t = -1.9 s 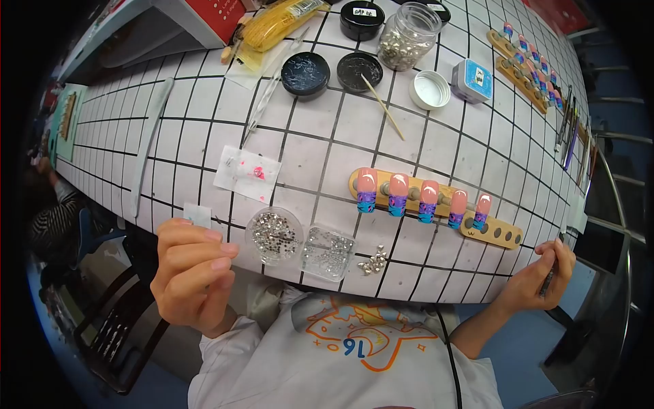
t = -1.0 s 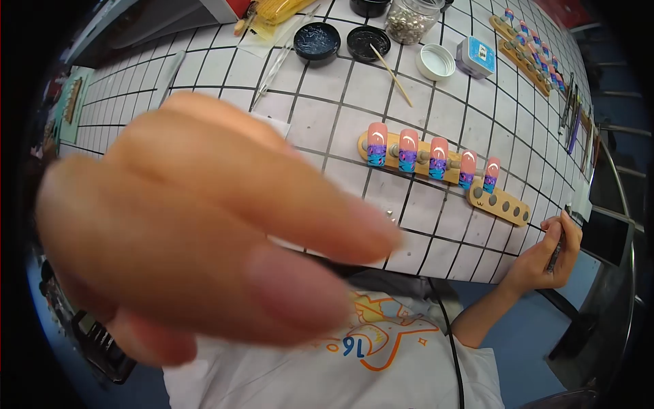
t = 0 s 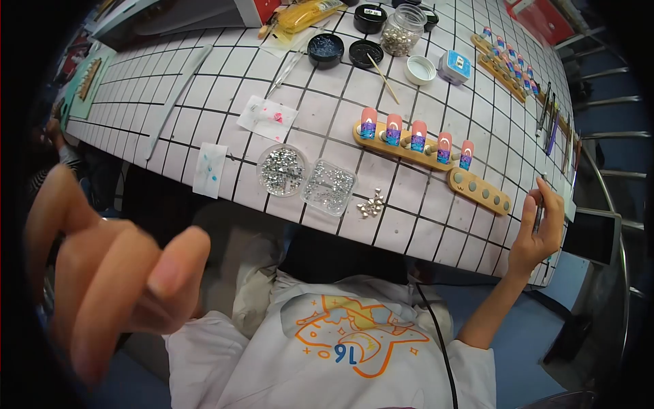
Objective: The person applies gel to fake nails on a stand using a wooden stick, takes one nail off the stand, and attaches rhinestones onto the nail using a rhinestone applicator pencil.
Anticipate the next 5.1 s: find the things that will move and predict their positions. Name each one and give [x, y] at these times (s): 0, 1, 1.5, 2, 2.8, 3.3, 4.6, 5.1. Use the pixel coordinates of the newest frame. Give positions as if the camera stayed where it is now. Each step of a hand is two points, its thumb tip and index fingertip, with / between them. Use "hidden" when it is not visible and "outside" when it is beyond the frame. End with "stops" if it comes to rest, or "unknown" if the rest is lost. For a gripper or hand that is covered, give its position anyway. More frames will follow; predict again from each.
thin wooden stick: [383, 79] [383, 79] hidden hidden [334, 23] [328, 28] [475, 142] [399, 174]
dark rhinestone applicator pencil: [539, 212] hidden hidden [513, 176] stops
right hand: [532, 197]/[538, 181] [436, 73]/[433, 67] unknown

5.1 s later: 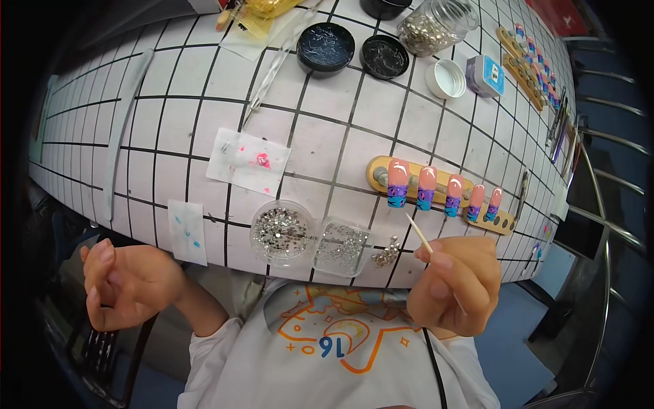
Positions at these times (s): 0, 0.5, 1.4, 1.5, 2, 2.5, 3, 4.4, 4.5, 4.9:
thin wooden stick: [433, 256] [424, 244] [451, 255] [459, 253] [450, 250] [450, 249] [446, 244] [447, 241] [448, 241] [453, 253]
left hand: [109, 274]/[90, 292] [106, 279]/[85, 287] [102, 307]/[84, 324] [100, 308]/[85, 327] [96, 300]/[83, 322] unknown
right hand: [422, 260]/[436, 257] [414, 249]/[423, 240] [446, 265]/[453, 246] [460, 272]/[462, 246] [434, 250]/[453, 236] [449, 266]/[453, 239] [444, 254]/[451, 233] [448, 259]/[452, 232] [448, 261]/[453, 234] [459, 279]/[460, 248]

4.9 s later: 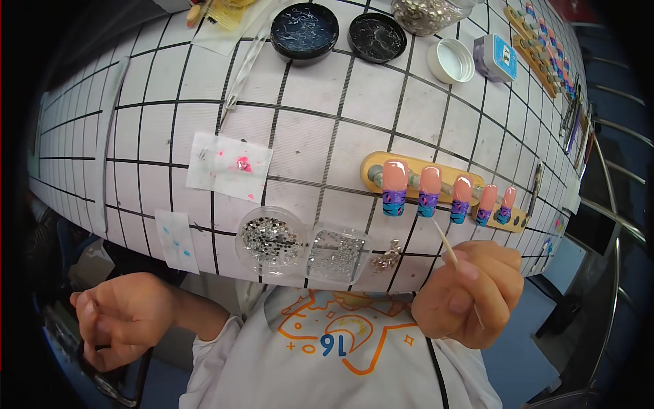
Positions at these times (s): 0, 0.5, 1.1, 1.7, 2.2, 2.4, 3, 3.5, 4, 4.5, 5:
thin wooden stick: [458, 269] [565, 283] [429, 55] [410, 62] [410, 69] stops
white wipe with blue stains: [177, 241] [177, 241] [177, 241] [177, 241] [177, 241] [177, 241] [177, 241] [159, 266] [163, 296] [157, 240] [162, 243]
left hand: [97, 324]/[88, 346] [106, 333]/[93, 356] [120, 357]/[112, 382] [132, 372]/[127, 397] [115, 394]/[80, 346] [93, 363]/[53, 272] [118, 408]/[63, 335] [117, 386]/[65, 319] unknown
right hand: [462, 302]/[466, 266] [551, 311]/[576, 327] [470, 76]/[468, 75] [455, 109]/[445, 96] outside outside [259, 337]/[231, 342] [185, 314]/[168, 322] [207, 346]/[184, 361] [207, 315]/[197, 307] [552, 220]/[556, 223]

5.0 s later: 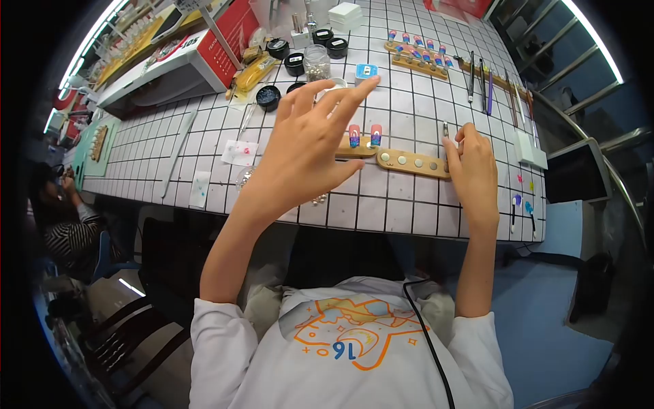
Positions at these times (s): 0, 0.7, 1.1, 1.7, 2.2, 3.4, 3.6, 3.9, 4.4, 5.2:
dark rhinestone applicator pencil: [447, 140] [428, 116] [403, 130] [435, 116] [435, 110] [380, 227] [377, 197] [358, 188] [350, 197] [348, 201]
wooden stand with fake nails: [344, 150] [344, 150] [338, 149] [375, 130] [374, 129] stops
wooden stand with bare round magnets: [417, 164] [417, 164] [417, 164] [416, 162] [388, 161] [381, 159] stops
large pink, purple and blue fake nail on a peg: [297, 137] [297, 137] [297, 137] [339, 117] [340, 116] [306, 246] [291, 245] [302, 235] [304, 237] [302, 230]
left hand: [353, 161]/[372, 82] [351, 203]/[352, 187] [343, 189]/[333, 181] [385, 172]/[383, 160] [355, 167]/[364, 153] [313, 245]/[313, 228] [291, 239]/[291, 227] [292, 232]/[292, 220] stops
right hand: [451, 142]/[459, 144] [431, 143]/[427, 115] [375, 155]/[392, 127] [410, 133]/[424, 112] [412, 125]/[426, 110] [346, 225]/[351, 210] [345, 195]/[352, 186] [324, 192]/[328, 179] [323, 197]/[323, 186] [326, 199]/[325, 189]

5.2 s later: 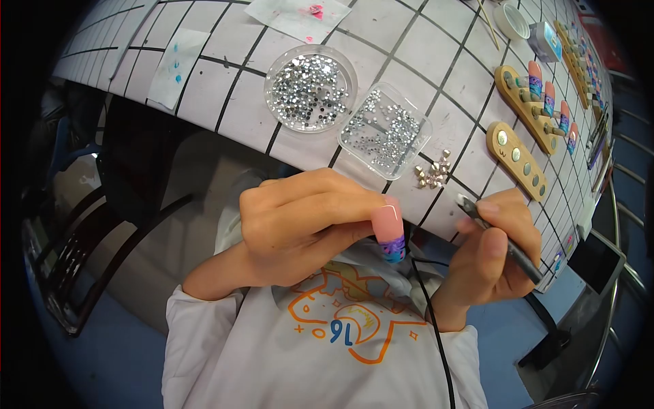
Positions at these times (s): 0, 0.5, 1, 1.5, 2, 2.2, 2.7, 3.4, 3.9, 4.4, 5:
dark rhinestone applicator pencil: [500, 238] [512, 261] [526, 255] [534, 298] [555, 310] [548, 331] [543, 341] [562, 321] [579, 310] [572, 312] [521, 201]
large pink, purple and blue fake nail on a peg: [389, 234] [402, 231] [227, 182] [128, 249] [119, 264] [123, 253] [129, 250] [127, 248] [123, 230] [121, 237] [332, 288]
left hand: [374, 220]/[384, 204] [372, 210]/[385, 202] [232, 180]/[224, 180] [128, 231]/[121, 235] [122, 248]/[114, 252] [123, 239]/[117, 241] [126, 240]/[122, 238] [127, 232]/[121, 233] [127, 212]/[121, 214] [131, 215]/[124, 218] [317, 248]/[331, 246]
right hand: [483, 228]/[486, 204] [522, 292]/[506, 247] [538, 264]/[524, 224] [535, 302]/[556, 271] [554, 303]/[569, 279] [548, 318]/[568, 290] [546, 333]/[570, 301] [569, 301]/[581, 267] [588, 295]/[600, 269] [574, 306]/[600, 282] [471, 183]/[493, 178]

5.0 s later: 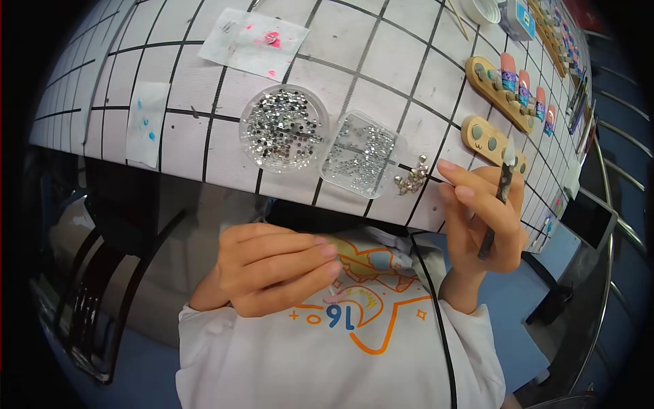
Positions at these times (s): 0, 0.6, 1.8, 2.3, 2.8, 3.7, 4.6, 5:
dark rhinestone applicator pencil: [498, 200] [480, 196] [472, 208] [517, 221] [542, 240] [517, 215] [513, 200] [509, 198]
large pink, purple and blue fake nail on a peg: [338, 298] [370, 287] [360, 291] [377, 285] [423, 248] [438, 240] stops
small pink rhinestone: hidden hidden hidden hidden [485, 229] hidden [466, 200] [465, 201]
left hand: [318, 264]/[331, 263] [355, 274]/[369, 260] [344, 278]/[346, 272] [361, 272]/[367, 261] [380, 231]/[414, 231] [398, 222]/[433, 222] stops
right hand: [449, 184]/[468, 185] [433, 193]/[446, 177] [431, 180]/[429, 177] [454, 188]/[490, 199] [471, 229]/[521, 234] [469, 208]/[496, 207] [474, 204]/[489, 201] [470, 206]/[485, 200]

